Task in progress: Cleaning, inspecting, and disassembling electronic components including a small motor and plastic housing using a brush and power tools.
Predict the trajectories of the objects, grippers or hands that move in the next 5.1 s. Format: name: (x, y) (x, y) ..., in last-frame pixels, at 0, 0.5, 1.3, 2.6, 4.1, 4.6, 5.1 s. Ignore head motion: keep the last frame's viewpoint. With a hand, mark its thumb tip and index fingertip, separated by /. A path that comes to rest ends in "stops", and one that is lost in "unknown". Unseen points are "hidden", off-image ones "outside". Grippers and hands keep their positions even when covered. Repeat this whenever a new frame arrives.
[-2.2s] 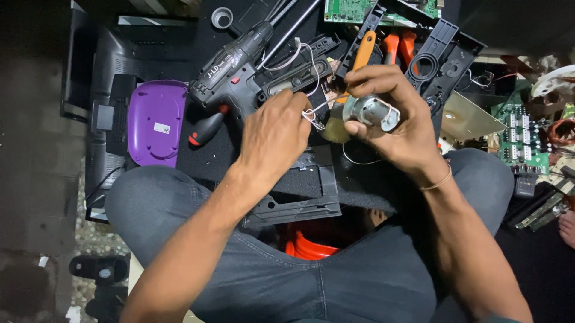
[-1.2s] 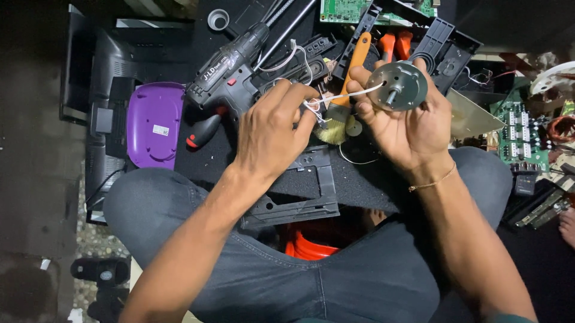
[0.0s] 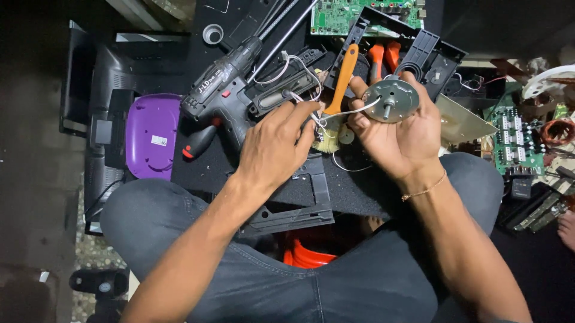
small motor with round metal plate and wires: (390, 100) (397, 102) (381, 103) (361, 118) (367, 120) (365, 121) (366, 126)
left hand: (307, 123)/(317, 106) (314, 124)/(325, 104) (343, 140)/(336, 120) (352, 140)/(345, 126) (339, 131)/(338, 113) (338, 133)/(340, 121) (343, 138)/(339, 127)
right hand: (404, 74)/(380, 90) (408, 73)/(385, 90) (398, 72)/(367, 82) (380, 84)/(351, 91) (376, 89)/(350, 99) (379, 89)/(350, 101) (369, 96)/(351, 104)

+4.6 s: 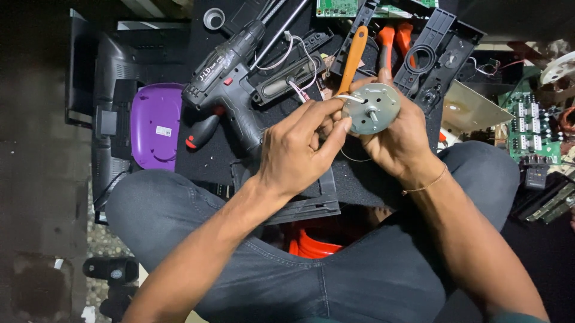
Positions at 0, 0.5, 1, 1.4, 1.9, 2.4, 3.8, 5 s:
small motor with round metal plate and wires: (372, 108) (373, 113) (370, 119) (367, 121) (367, 116) (342, 100) (334, 94) (335, 102)
left hand: (343, 121)/(346, 108) (349, 126)/(345, 115) (345, 113)/(350, 124) (341, 113)/(349, 120) (347, 123)/(345, 125) (316, 97)/(323, 104) (316, 99)/(317, 88) (311, 96)/(313, 100)
right hand: (387, 73)/(356, 87) (376, 81)/(358, 90) (366, 79)/(342, 95) (374, 74)/(337, 99) (391, 68)/(346, 101) (381, 80)/(331, 108) (355, 108)/(324, 116) (359, 99)/(327, 134)

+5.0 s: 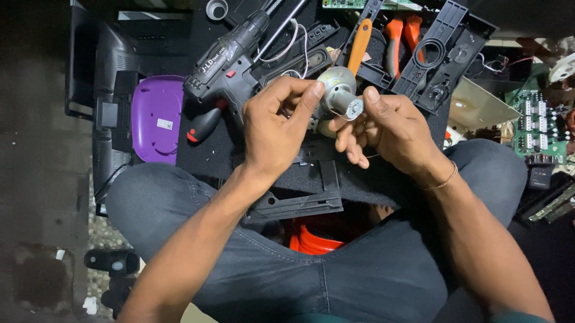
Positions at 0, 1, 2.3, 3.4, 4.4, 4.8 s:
small motor with round metal plate and wires: (341, 95) (343, 96) (454, 41) (457, 54) (499, 37) (501, 37)
black cordless drill: (226, 67) (226, 67) (226, 67) (270, 91) (256, 82) (256, 82)
flat black plastic disc tray: (301, 185) (301, 185) (301, 185) (301, 185) (274, 183) (281, 166)
left hand: (318, 88)/(319, 93) (322, 90)/(327, 88) (158, 34)/(148, 19) (287, 93)/(252, 106) (331, 214)/(325, 197) (278, 180)/(305, 164)
right hand: (367, 92)/(332, 129) (367, 93)/(331, 120) (458, 59)/(442, 21) (466, 45)/(432, 30) (505, 32)/(476, 13) (505, 32)/(477, 13)

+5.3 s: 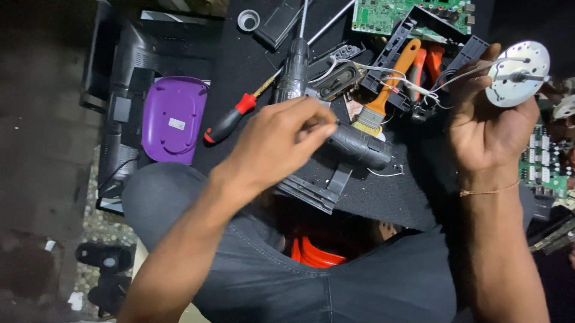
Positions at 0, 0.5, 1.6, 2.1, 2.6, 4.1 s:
small motor with round metal plate and wires: (517, 74) (520, 77) (536, 78) (501, 81) (432, 104) (415, 107)
orange-handled paintbrush: (387, 89) (390, 80) (337, 122) (324, 65) (371, 106) (411, 156)
left hand: (332, 133)/(329, 127) (385, 112)/(368, 104) (327, 132)/(325, 128) (340, 63)/(333, 81) (403, 109)/(401, 85) (419, 151)/(412, 144)
right hand: (523, 72)/(496, 51) (523, 77)/(499, 49) (543, 80)/(516, 52) (512, 81)/(484, 55) (439, 96)/(421, 75) (435, 98)/(426, 83)

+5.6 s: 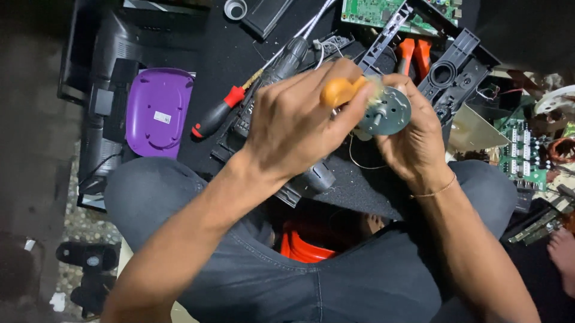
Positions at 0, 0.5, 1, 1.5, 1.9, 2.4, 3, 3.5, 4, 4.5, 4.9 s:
small motor with round metal plate and wires: (385, 111) (398, 112) (400, 103) (412, 97) (408, 100) (406, 96) (407, 96) (411, 96) (394, 97) (393, 95) (373, 116)
orange-handled paintbrush: (352, 90) (348, 103) (355, 92) (341, 79) (339, 80) (366, 111) (357, 101) (366, 118) (373, 130) (358, 120) (307, 64)
left hand: (370, 87)/(351, 87) (382, 106)/(383, 86) (378, 98)/(371, 79) (368, 83)/(363, 67) (368, 81)/(362, 67) (385, 113)/(369, 104) (389, 104)/(379, 101) (397, 121)/(381, 132) (399, 136)/(396, 128) (389, 125)/(395, 108) (344, 58)/(335, 50)
right hand: (388, 95)/(385, 82) (394, 93)/(387, 80) (408, 90)/(397, 77) (418, 88)/(404, 68) (415, 90)/(402, 71) (412, 91)/(405, 71) (412, 87)/(408, 67) (418, 88)/(406, 66) (399, 93)/(398, 89) (396, 89)/(388, 87) (388, 99)/(388, 89)

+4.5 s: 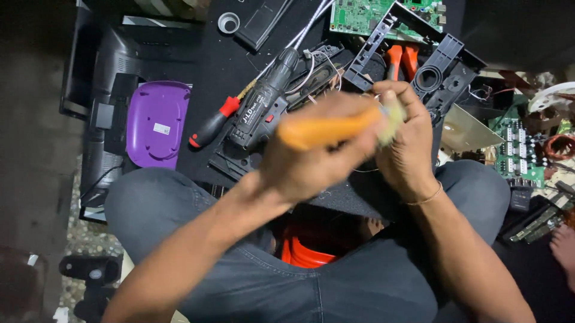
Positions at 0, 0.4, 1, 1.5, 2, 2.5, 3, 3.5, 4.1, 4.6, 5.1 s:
small motor with round metal plate and wires: (382, 100) (362, 121) (371, 115) (344, 138) (360, 118) (345, 137) (364, 128) (345, 126) (348, 119) (359, 119) (357, 110)
orange-handled paintbrush: (346, 126) (294, 75) (326, 101) (306, 79) (334, 116) (294, 73) (323, 113) (301, 92) (295, 86) (324, 126) (313, 110)
left hand: (375, 130)/(380, 113) (328, 68)/(320, 60) (349, 115)/(337, 122) (332, 85)/(320, 93) (348, 134)/(347, 128) (316, 74)/(311, 73) (357, 118)/(355, 98) (333, 106)/(339, 77) (334, 76)/(330, 53) (334, 110)/(343, 97) (332, 100)/(332, 93)
right hand: (384, 94)/(376, 92) (376, 104)/(375, 95) (361, 118)/(396, 97) (347, 135)/(366, 122) (359, 120)/(377, 119) (358, 135)/(381, 126) (372, 118)/(405, 112) (342, 144)/(356, 107) (352, 127)/(361, 112) (356, 119)/(361, 111) (354, 117)/(363, 107)

